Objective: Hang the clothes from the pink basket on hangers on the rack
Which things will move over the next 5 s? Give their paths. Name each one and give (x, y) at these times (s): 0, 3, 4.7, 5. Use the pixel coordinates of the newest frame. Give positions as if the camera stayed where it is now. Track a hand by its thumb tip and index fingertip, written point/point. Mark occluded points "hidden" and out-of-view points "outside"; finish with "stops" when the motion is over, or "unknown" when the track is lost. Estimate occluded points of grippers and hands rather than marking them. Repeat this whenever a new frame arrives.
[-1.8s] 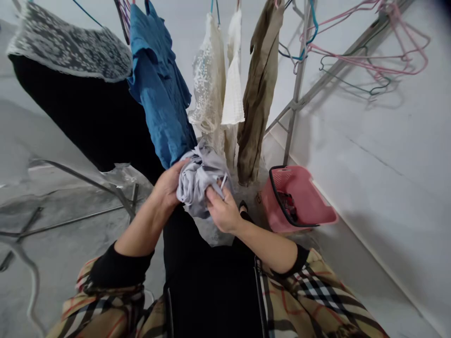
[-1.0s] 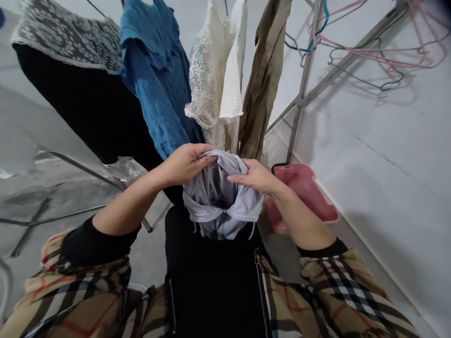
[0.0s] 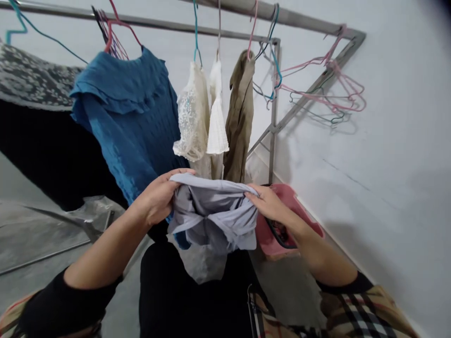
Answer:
light gray shirt: (214, 212) (215, 215) (207, 224) (205, 219)
blue hanger: (272, 68) (258, 234) (226, 190) (219, 182)
right hand: (242, 195)/(239, 193) (244, 221)/(244, 232) unknown

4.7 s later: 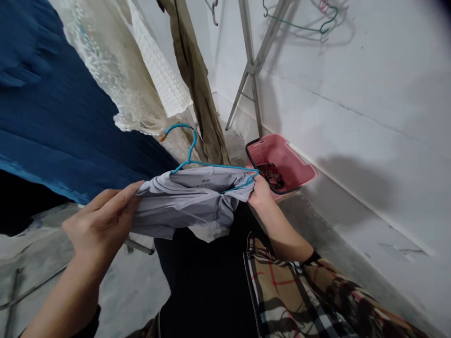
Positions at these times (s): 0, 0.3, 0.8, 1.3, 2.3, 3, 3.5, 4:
light gray shirt: (190, 200) (190, 196) (198, 195) (212, 183) (269, 173) (273, 21) (248, 18) (263, 59)
blue hanger: (192, 163) (178, 156) (185, 161) (175, 145) (269, 92) outside outside outside
white wire hanger: (213, 9) (213, 9) (213, 9) (213, 9) (213, 9) (213, 9) (213, 9) outside
left hand: (133, 198)/(140, 177) (129, 197)/(132, 177) (141, 192)/(146, 184) (140, 177)/(146, 169) (186, 162)/(172, 137) (202, 183)/(203, 174) (200, 183)/(202, 175) (200, 191)/(203, 183)

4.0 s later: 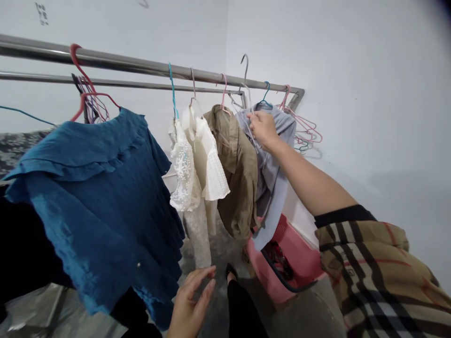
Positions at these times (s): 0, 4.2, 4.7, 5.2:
red patterned top: (276, 258) hidden hidden (226, 305)
right hand: (250, 111)/(246, 118) (265, 258)/(275, 256) unknown

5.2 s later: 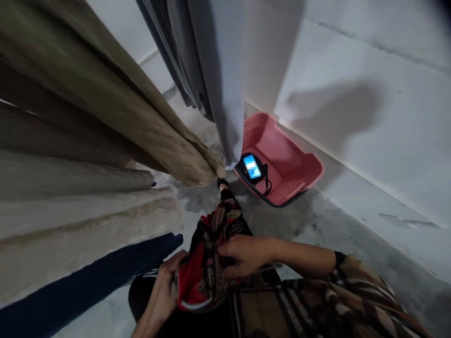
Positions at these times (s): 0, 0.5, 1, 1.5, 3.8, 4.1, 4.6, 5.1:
white wire hanger: hidden (189, 293) outside outside hidden hidden hidden hidden
red patterned top: (208, 263) (206, 296) outside outside hidden hidden hidden hidden
right hand: (224, 279)/(222, 269) (238, 311)/(224, 275) outside outside/(234, 326) unknown

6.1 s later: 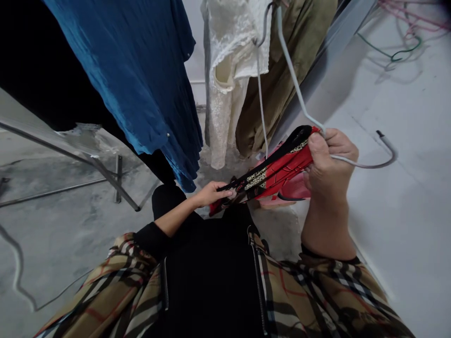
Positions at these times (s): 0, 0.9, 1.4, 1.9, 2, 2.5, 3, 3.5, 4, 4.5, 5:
white wire hanger: (300, 117) (320, 137) (303, 143) (268, 148) (268, 146) (282, 145) (323, 162) (276, 173) (302, 147) (293, 171) (279, 181)
red patterned top: (271, 174) (271, 184) (274, 186) (261, 190) (261, 191) (265, 195) (269, 177) (264, 162) (264, 171) (238, 175) (228, 176)
left hand: (234, 195)/(234, 194) (208, 187)/(213, 184) (230, 211)/(238, 199) (272, 170)/(285, 165) (272, 171)/(288, 167) (288, 176)/(296, 174) (297, 131)/(289, 135) (301, 91)/(284, 106) (249, 137)/(246, 133) (245, 141)/(235, 147) (243, 153)/(240, 155)
right hand: (310, 136)/(308, 139) (326, 155)/(324, 158) (314, 163)/(310, 164) (280, 168)/(274, 167) (280, 167)/(273, 166) (292, 168)/(283, 166) (308, 169)/(306, 163) (259, 166)/(265, 162) (306, 157)/(307, 155) (315, 171)/(305, 175) (288, 173)/(278, 179)

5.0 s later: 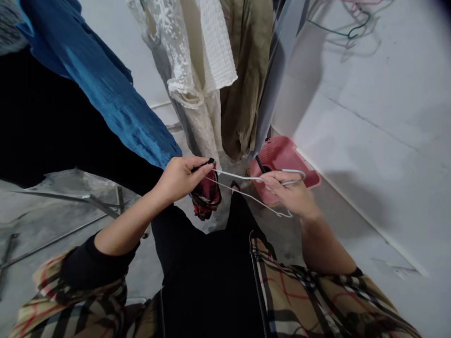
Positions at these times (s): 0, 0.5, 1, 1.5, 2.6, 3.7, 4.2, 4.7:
white wire hanger: (257, 186) (249, 168) (237, 157) (211, 156) (253, 147) hidden outside outside
red patterned top: (206, 192) (216, 193) (207, 195) (203, 193) (252, 198) hidden (267, 38) outside
left hand: (214, 167)/(215, 168) (207, 165)/(212, 159) (186, 164)/(189, 155) (157, 171)/(160, 166) (184, 162)/(187, 154) (173, 186)/(175, 177) (128, 195)/(134, 187) outside
right hand: (263, 177)/(257, 184) (270, 160)/(279, 145) (238, 204)/(237, 198) (256, 188)/(253, 187) (326, 171)/(320, 170) unknown

